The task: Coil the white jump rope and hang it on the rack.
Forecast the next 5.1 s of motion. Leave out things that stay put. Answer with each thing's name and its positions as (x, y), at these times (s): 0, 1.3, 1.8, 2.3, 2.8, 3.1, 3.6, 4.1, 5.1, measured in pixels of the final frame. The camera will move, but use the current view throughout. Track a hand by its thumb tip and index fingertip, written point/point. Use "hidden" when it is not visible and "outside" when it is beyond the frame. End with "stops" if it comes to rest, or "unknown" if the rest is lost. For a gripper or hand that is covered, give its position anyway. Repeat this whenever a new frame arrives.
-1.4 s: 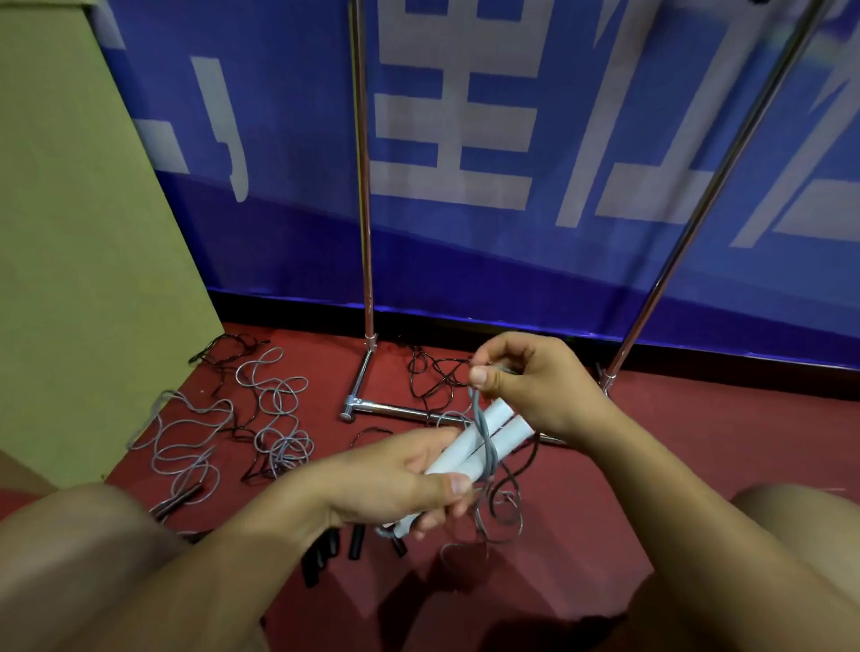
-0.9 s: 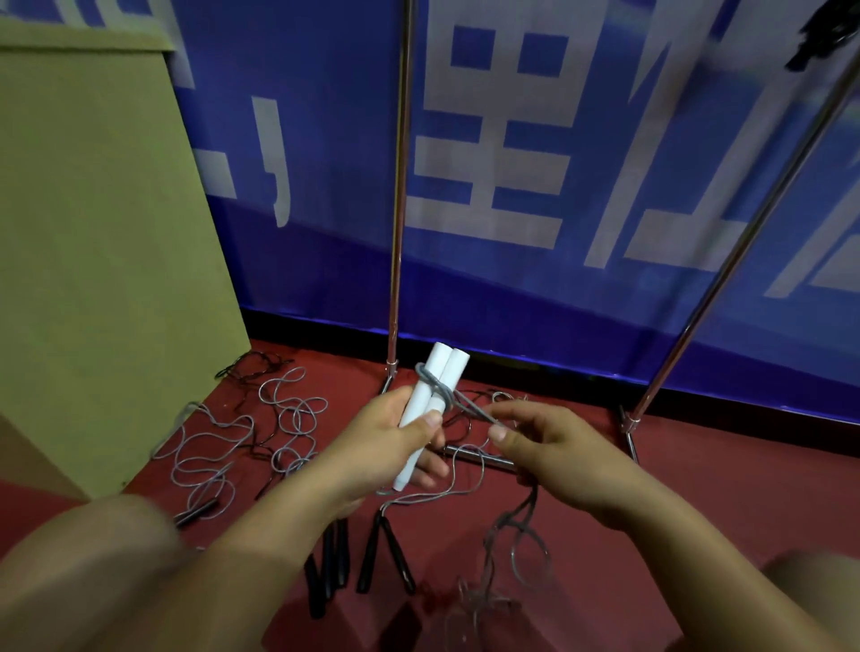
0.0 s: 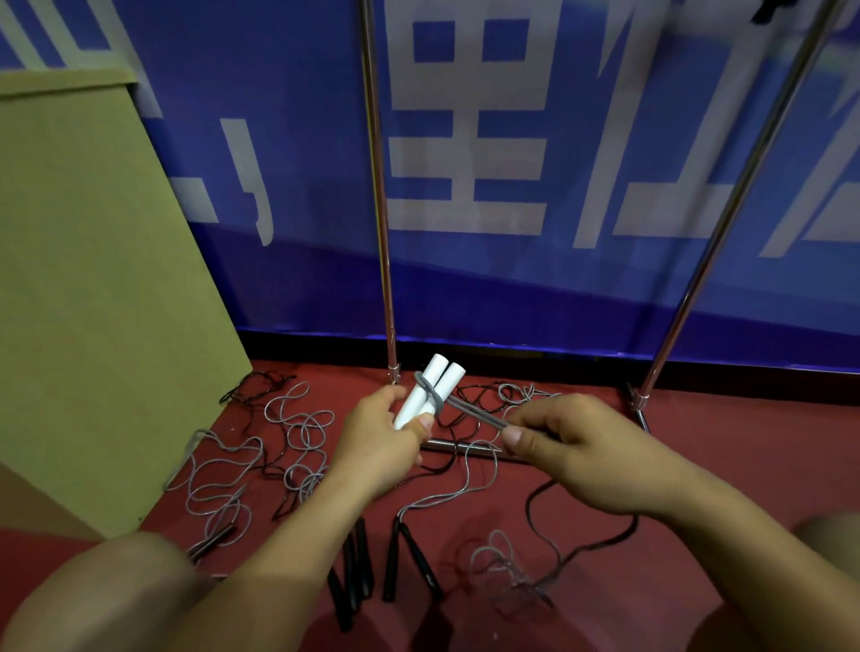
white-handled jump rope with gray cord: (425, 399) (474, 419) (434, 398) (405, 389) (389, 387) (401, 387) (449, 426) (481, 479) (417, 378)
left hand: (424, 414)/(421, 390) (480, 442)/(484, 435) (451, 406)/(449, 402) (424, 392)/(434, 384) (402, 388)/(414, 389) (408, 394)/(418, 393) (444, 444)/(446, 429) (473, 500)/(481, 482) (433, 385)/(435, 384)
right hand: (500, 432)/(528, 461) (488, 418)/(480, 430) (499, 423)/(491, 416) (503, 447)/(481, 426) (538, 439)/(509, 443) (493, 429)/(517, 450) (489, 418)/(526, 452) (493, 409)/(513, 443) (493, 378)/(481, 425)

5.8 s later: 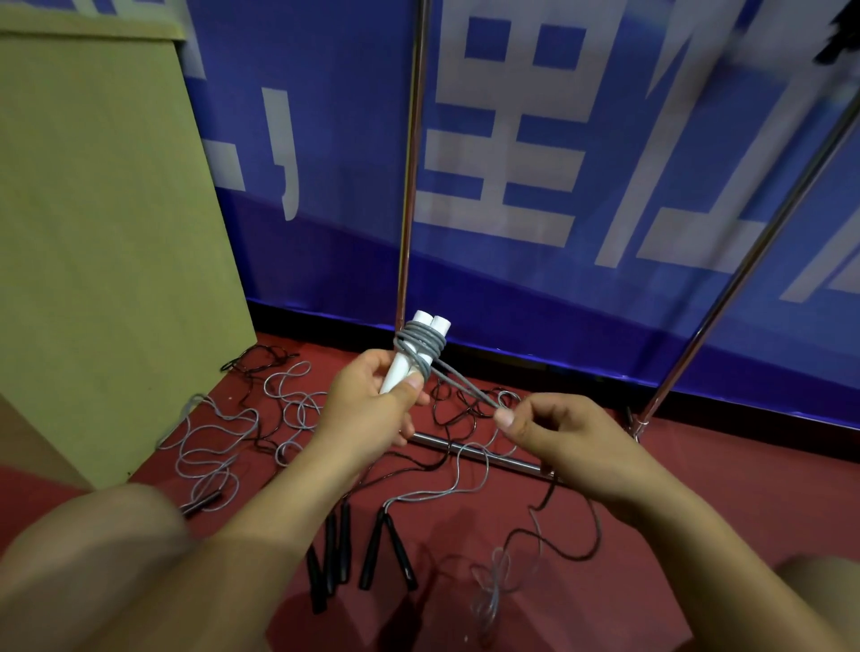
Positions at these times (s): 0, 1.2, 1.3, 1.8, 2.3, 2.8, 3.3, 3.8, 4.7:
white-handled jump rope with gray cord: (413, 360) (468, 458) (474, 467) (508, 497) (520, 495) (502, 426) (446, 376) (440, 381) (475, 457)
left hand: (416, 372)/(415, 364) (464, 467)/(472, 441) (465, 477)/(475, 452) (491, 511)/(505, 485) (497, 510)/(524, 472) (493, 446)/(510, 418) (439, 396)/(442, 388) (424, 396)/(425, 393) (456, 458)/(452, 447)
right hand: (494, 410)/(523, 444) (494, 436)/(510, 460) (502, 426)/(511, 452) (509, 417)/(519, 436) (506, 416)/(508, 417) (520, 431)/(518, 440) (489, 413)/(497, 425) (478, 432)/(493, 453) (512, 427)/(518, 434)

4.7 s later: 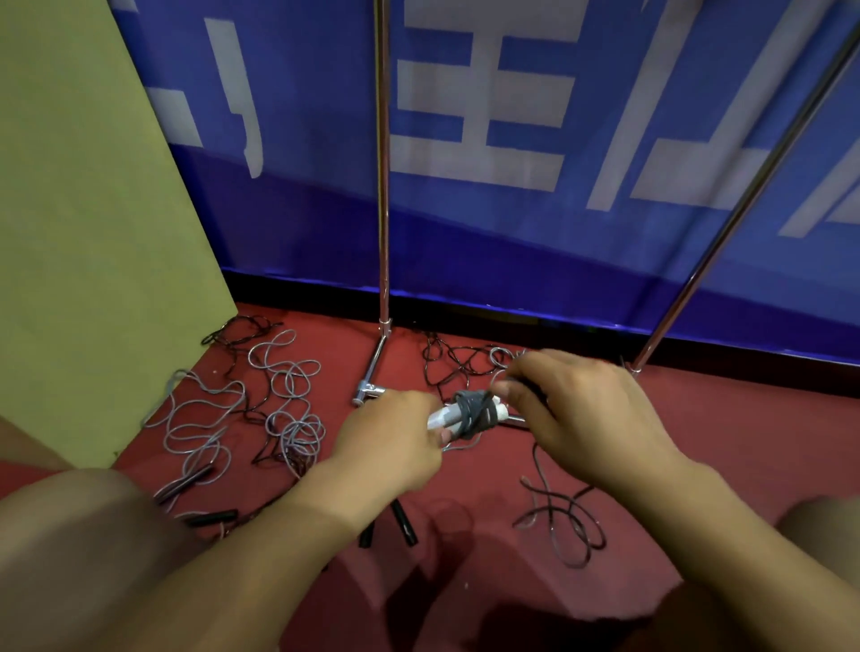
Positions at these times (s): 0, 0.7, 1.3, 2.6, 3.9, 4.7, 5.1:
white-handled jump rope with gray cord: (464, 415) (520, 446) (509, 395) (419, 338) (499, 463) (478, 359) (446, 331)
left hand: (445, 418)/(440, 407) (493, 462)/(495, 451) (493, 424)/(490, 413) (416, 358)/(407, 349) (471, 475)/(481, 462) (459, 383)/(460, 382) (435, 355)/(428, 361)
right hand: (501, 382)/(508, 389) (509, 367)/(545, 366) (541, 401)/(527, 395) (470, 416)/(489, 420) (497, 395)/(496, 391) (486, 386)/(484, 404) (487, 388)/(477, 397)

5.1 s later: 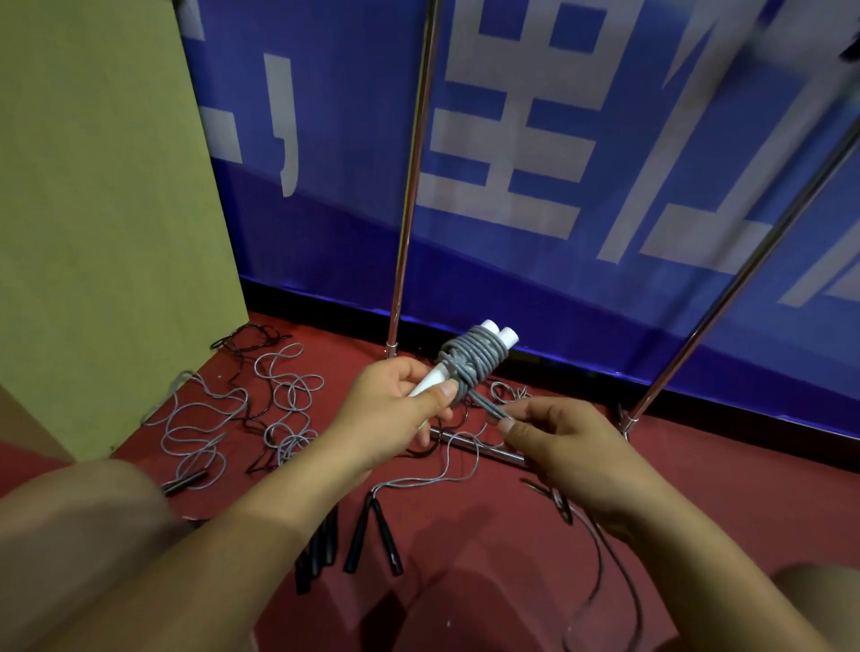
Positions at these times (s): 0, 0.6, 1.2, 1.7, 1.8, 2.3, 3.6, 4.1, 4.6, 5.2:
white-handled jump rope with gray cord: (462, 363) (451, 369) (467, 439) (492, 496) (499, 500) (511, 469) (451, 374) (453, 394) (467, 445) (487, 477)
left hand: (450, 385)/(443, 389) (434, 387)/(426, 390) (452, 448)/(440, 439) (472, 501)/(467, 485) (478, 507)/(472, 488) (482, 481)/(484, 464) (436, 390)/(424, 385) (436, 403)/(425, 391) (448, 449)/(436, 437) (464, 483)/(460, 464)
right hand: (497, 421)/(487, 429) (495, 429)/(517, 474) (521, 404)/(529, 435) (527, 412)/(538, 437) (527, 411)/(528, 428) (518, 443)/(528, 446) (510, 443)/(498, 445) (484, 441)/(499, 460) (498, 434)/(503, 443) (490, 424)/(510, 406)

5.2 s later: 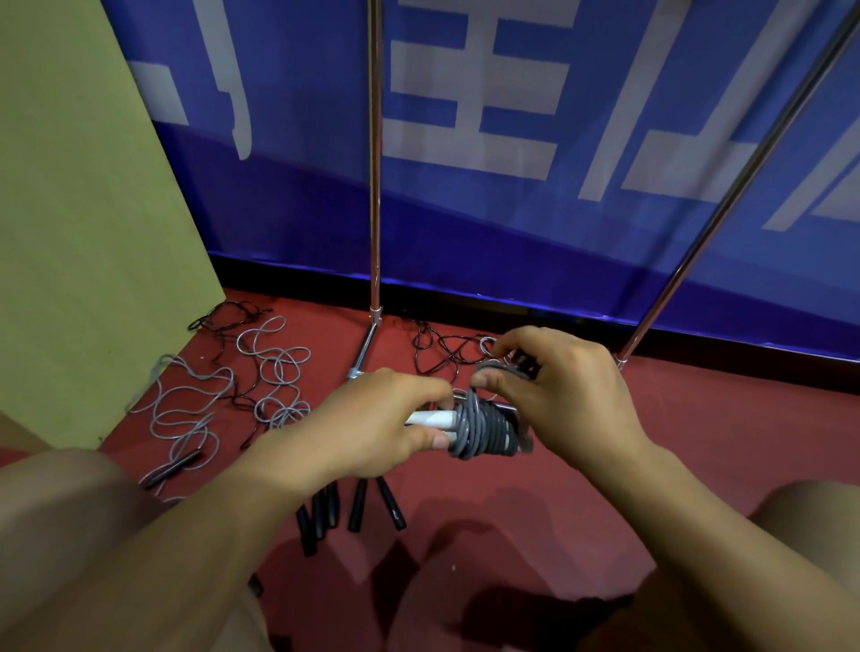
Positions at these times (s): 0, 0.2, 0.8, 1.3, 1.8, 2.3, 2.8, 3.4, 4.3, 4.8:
white-handled jump rope with gray cord: (472, 428) (481, 437) (492, 378) (424, 293) (413, 297) (398, 306) (422, 318) (458, 354) (490, 439) (513, 457)
left hand: (449, 436)/(443, 417) (454, 449)/(447, 432) (456, 412)/(464, 392) (414, 317)/(418, 329) (410, 319)/(413, 329) (399, 323)/(403, 336) (420, 338)/(417, 346) (447, 375)/(426, 381) (473, 451)/(455, 435) (480, 466)/(474, 459)
right hand: (471, 373)/(490, 353) (471, 375)/(497, 340) (490, 379)/(471, 384) (463, 371)/(452, 375) (438, 412)/(492, 423) (472, 367)/(488, 385) (480, 390)/(507, 416) (484, 427)/(500, 444) (500, 397)/(499, 398) (515, 377)/(521, 374)

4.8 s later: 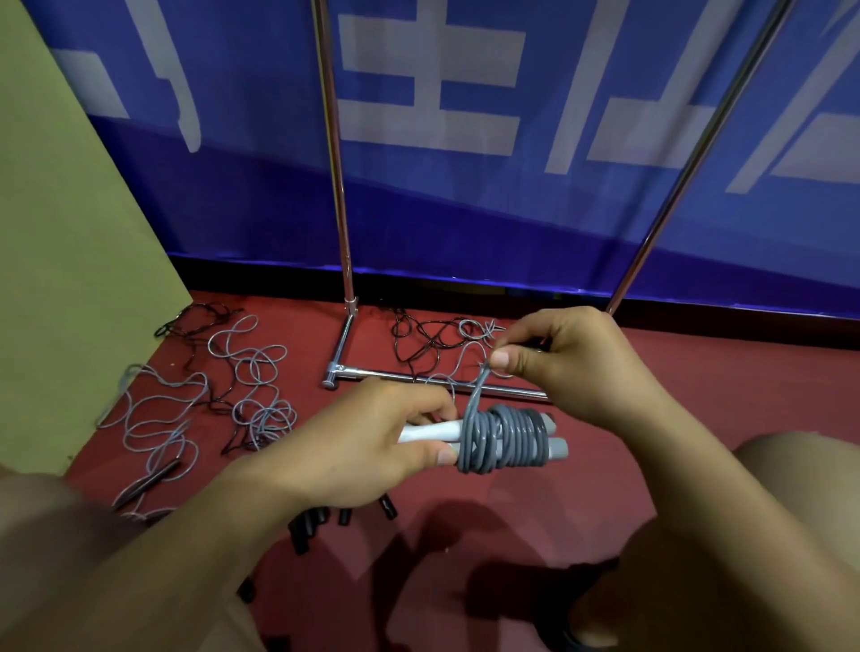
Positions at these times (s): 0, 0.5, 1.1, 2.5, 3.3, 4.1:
white-handled jump rope with gray cord: (489, 440) (478, 371) (430, 342) (435, 421) (456, 368) (393, 409)
left hand: (457, 452)/(450, 445) (447, 402)/(443, 384) (416, 371)/(394, 375) (422, 423)/(418, 415) (430, 360)/(427, 328) (413, 327)/(432, 342)
right hand: (487, 359)/(492, 355) (488, 360)/(492, 366) (439, 399)/(441, 406) (438, 388)/(445, 392) (476, 334)/(477, 347) (409, 409)/(391, 389)

